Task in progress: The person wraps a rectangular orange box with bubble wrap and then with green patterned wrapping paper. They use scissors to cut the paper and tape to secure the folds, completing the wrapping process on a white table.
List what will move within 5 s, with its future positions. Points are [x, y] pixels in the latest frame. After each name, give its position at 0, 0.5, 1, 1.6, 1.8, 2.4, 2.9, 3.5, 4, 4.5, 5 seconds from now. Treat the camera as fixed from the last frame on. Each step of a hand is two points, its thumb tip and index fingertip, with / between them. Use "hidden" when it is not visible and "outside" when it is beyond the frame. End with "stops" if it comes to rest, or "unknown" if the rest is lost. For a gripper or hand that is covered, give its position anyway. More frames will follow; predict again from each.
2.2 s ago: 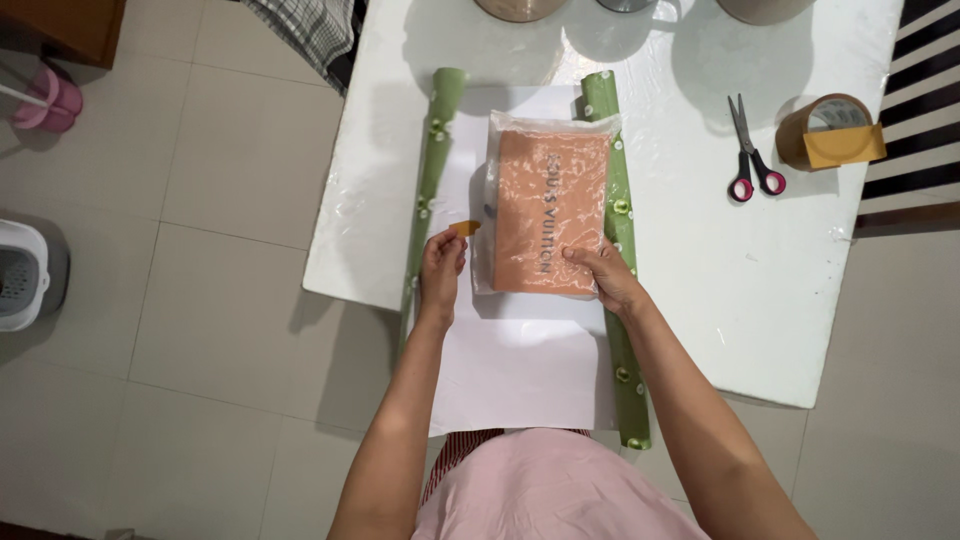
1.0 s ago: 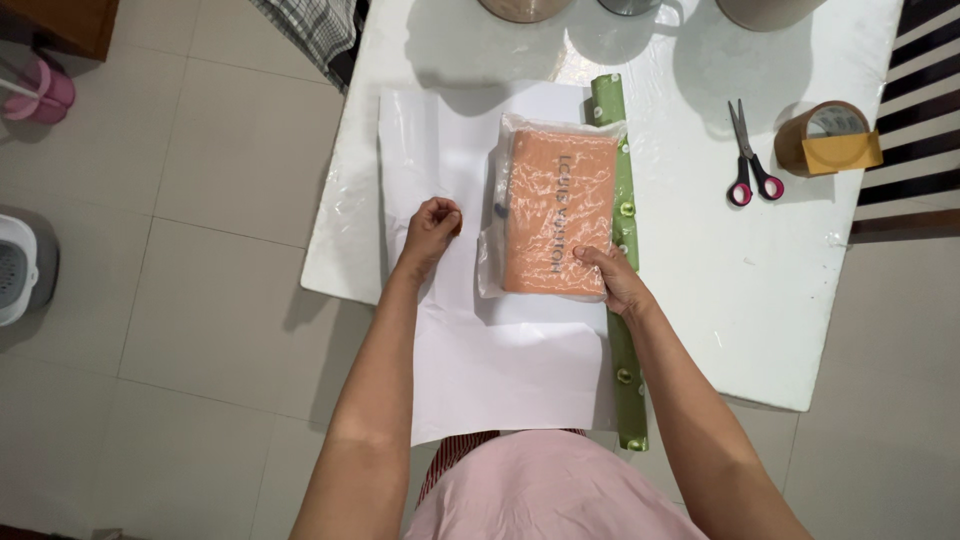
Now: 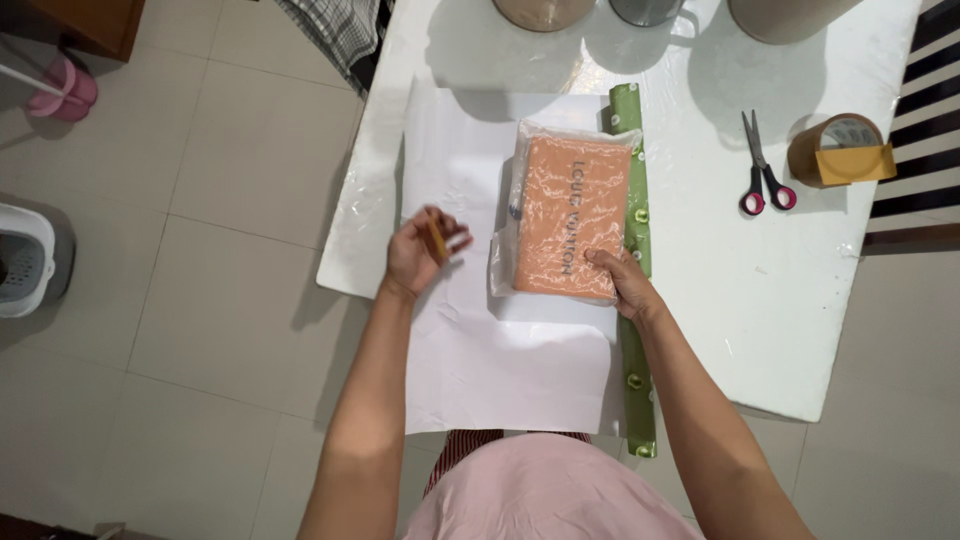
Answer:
orange box: [573, 218] [550, 221] [539, 215] [531, 218] stops
clear plastic bag: [567, 212] [547, 215] [537, 210] [529, 215] stops
brown tape roll: [837, 150] [837, 150] [837, 150] [837, 150] [837, 150] [824, 149] [681, 188] [671, 199] [671, 199] [671, 199] [664, 195]
small piece of brown tape: [437, 240] [555, 239] [554, 226] [552, 217] [556, 217] [557, 211] [554, 216] [548, 218] [548, 215] [611, 200] [627, 195]
left hand: [427, 213]/[437, 221] [498, 220]/[545, 221] [496, 210]/[543, 215] [486, 208]/[535, 210] [490, 208]/[538, 208] [493, 205]/[540, 206] [493, 209]/[539, 209] [493, 206]/[538, 209] [487, 207]/[537, 213] [484, 205]/[524, 201] [489, 202]/[528, 200]
right hand: [588, 254]/[584, 243] [573, 256]/[576, 242] [557, 243]/[596, 211] [567, 232]/[582, 219] [580, 229]/[599, 195] [791, 157]/[799, 159] [673, 218]/[679, 220] [546, 229]/[566, 216] [557, 222]/[563, 220] [616, 207]/[620, 210] [641, 181]/[663, 187]

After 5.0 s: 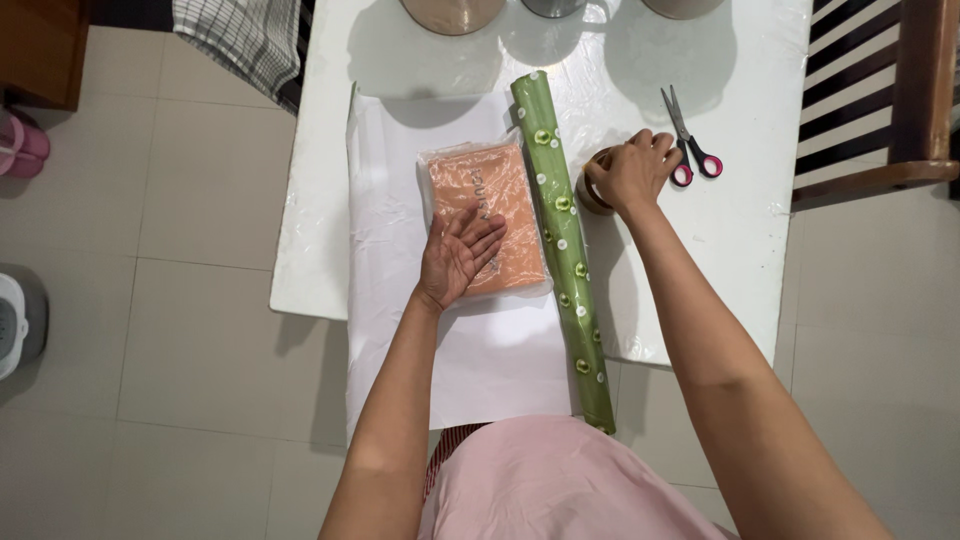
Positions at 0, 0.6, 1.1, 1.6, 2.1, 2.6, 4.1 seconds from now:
brown tape roll: [612, 180] [615, 179] [646, 168] stops
small piece of brown tape: [574, 185] [592, 177] [629, 167] stops
left hand: [435, 213]/[478, 203] [470, 226]/[474, 213] [468, 243]/[436, 219] [438, 262]/[419, 273] [449, 249]/[461, 255] [452, 252]/[447, 239] [458, 254]/[458, 232]
right hand: [590, 168]/[613, 171] [590, 202]/[604, 178] [510, 248]/[528, 224] [513, 224]/[520, 228] [504, 235]/[504, 239] [536, 249]/[532, 255] [549, 258]/[521, 278]

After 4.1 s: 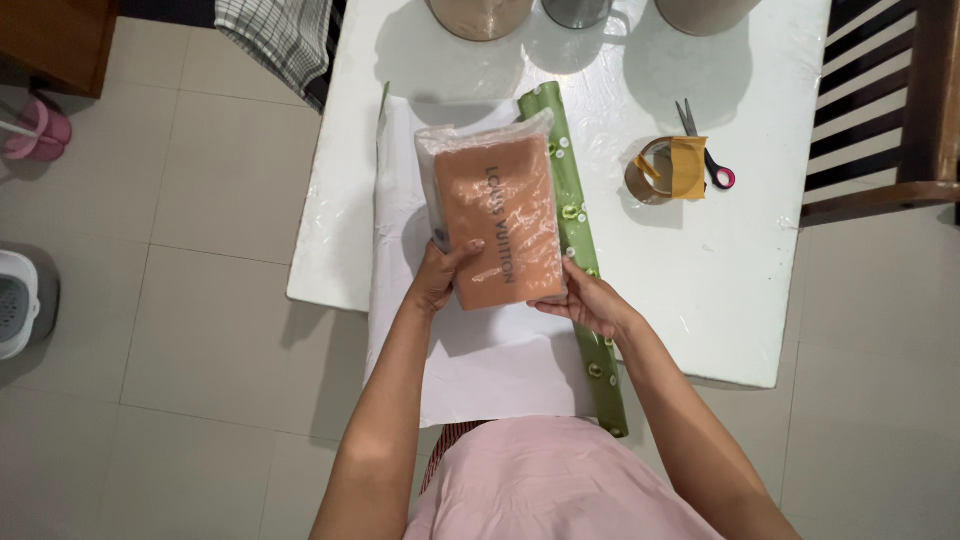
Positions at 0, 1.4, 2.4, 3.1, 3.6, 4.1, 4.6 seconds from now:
orange box: [499, 222] [521, 243] [503, 233] [501, 213] [525, 219] [486, 199] [459, 181]
clear plastic bag: [494, 214] [517, 248] [490, 209] [491, 202] [518, 222] [501, 223] [495, 208]
green patterned wrapping paper: [489, 267] [513, 261] [511, 270] [512, 269] [527, 304] [534, 357] [534, 357]
left hand: [481, 245]/[480, 225] [508, 271]/[491, 253] [526, 262]/[494, 236] [521, 250]/[496, 225] [500, 244]/[499, 237] [442, 241]/[462, 226] [441, 227]/[443, 206]
right hand: [568, 254]/[538, 275] [591, 286]/[594, 250] [534, 297]/[549, 263] [528, 285]/[532, 268] [593, 289]/[603, 280] [590, 285]/[583, 284] [601, 290]/[590, 295]

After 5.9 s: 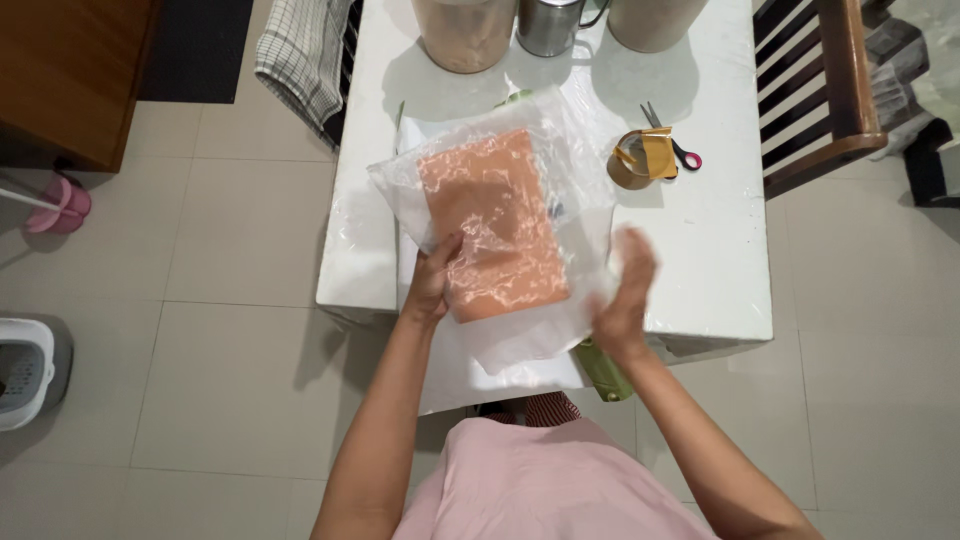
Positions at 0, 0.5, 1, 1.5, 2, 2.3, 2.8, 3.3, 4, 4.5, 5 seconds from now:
orange box: [492, 225] [498, 251] [520, 238] [555, 203] [476, 196] [474, 226] [473, 242] [476, 253] stops
clear plastic bag: [502, 225] [505, 256] [507, 260] [361, 231] [310, 212] [299, 183] [285, 140] [312, 131] [416, 191] [459, 177] [541, 154]
left hand: [459, 238]/[460, 216] [466, 251]/[469, 235] [425, 244]/[446, 247] [282, 192]/[289, 192] [236, 142]/[250, 150] [202, 116]/[223, 122] [200, 52]/[221, 79] [153, 13]/[183, 23] [300, 175]/[311, 163] [320, 102]/[336, 93] [522, 59]/[535, 45]
right hand: [589, 283]/[615, 236] [547, 278]/[539, 257] [545, 267]/[540, 254] [567, 223]/[583, 214] [482, 241]/[500, 210] [479, 233]/[500, 213] [504, 241]/[514, 241] [394, 170]/[388, 171] [474, 165]/[465, 162] [558, 118]/[546, 116] [594, 162]/[597, 145]

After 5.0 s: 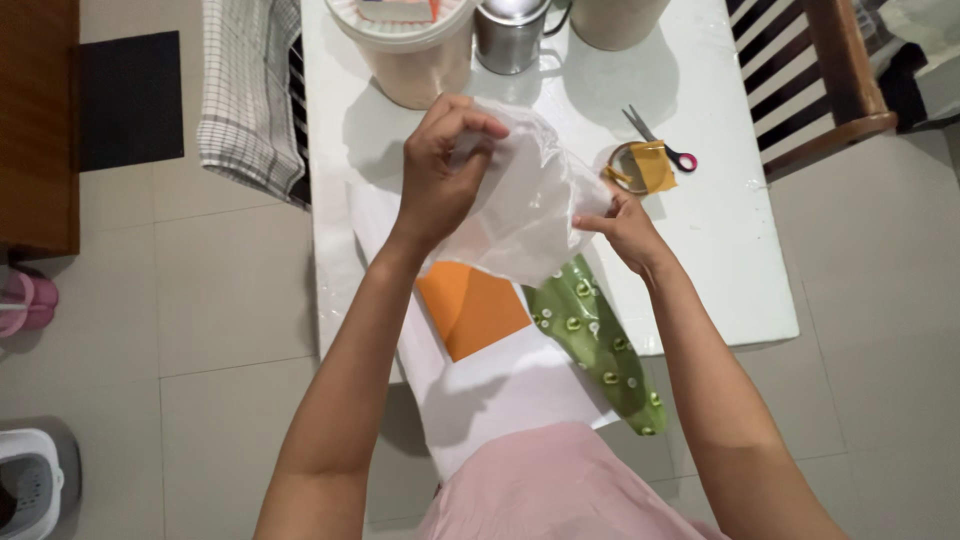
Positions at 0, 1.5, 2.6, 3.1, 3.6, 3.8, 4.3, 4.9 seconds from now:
orange box: [470, 297] [447, 275] [489, 287] [508, 288] [508, 292] [505, 295] [507, 303] [510, 308]
clear plastic bag: [518, 195] [631, 110] stops
green patterned wrapping paper: [510, 322] [478, 286] [498, 296] stops
left hand: [482, 149]/[495, 138] [453, 322]/[408, 312] [485, 330]/[456, 299] [503, 337]/[475, 300] [506, 329]/[467, 280] [530, 356]/[483, 287] [533, 350]/[487, 289] [535, 349]/[494, 289]
right hand: [575, 214]/[575, 189] [519, 339]/[513, 290] [536, 291]/[552, 275] [552, 289]/[557, 277] [551, 290]/[554, 276] [549, 292]/[551, 279] [554, 293]/[554, 286] [560, 288]/[561, 287]

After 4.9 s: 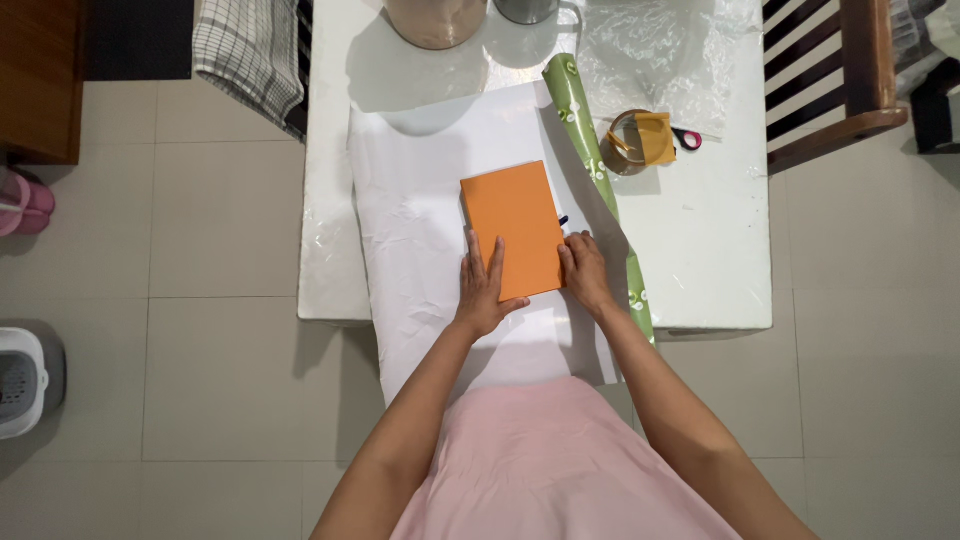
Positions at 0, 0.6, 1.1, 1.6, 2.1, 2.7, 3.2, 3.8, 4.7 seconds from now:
left hand: [530, 303]/[497, 237] [527, 304]/[499, 238] [526, 303]/[498, 237] [523, 281]/[506, 231] [497, 265]/[496, 234] [485, 245]/[485, 234] [492, 240]/[486, 241] [494, 237]/[486, 244] [498, 277]/[491, 269]
right hand: [563, 246]/[564, 246] [560, 250]/[566, 235] [624, 215]/[630, 223] [545, 239]/[545, 234] [502, 257]/[502, 247] [499, 258]/[502, 252] [490, 269]/[496, 263] [516, 250]/[533, 205] [501, 248]/[533, 199]

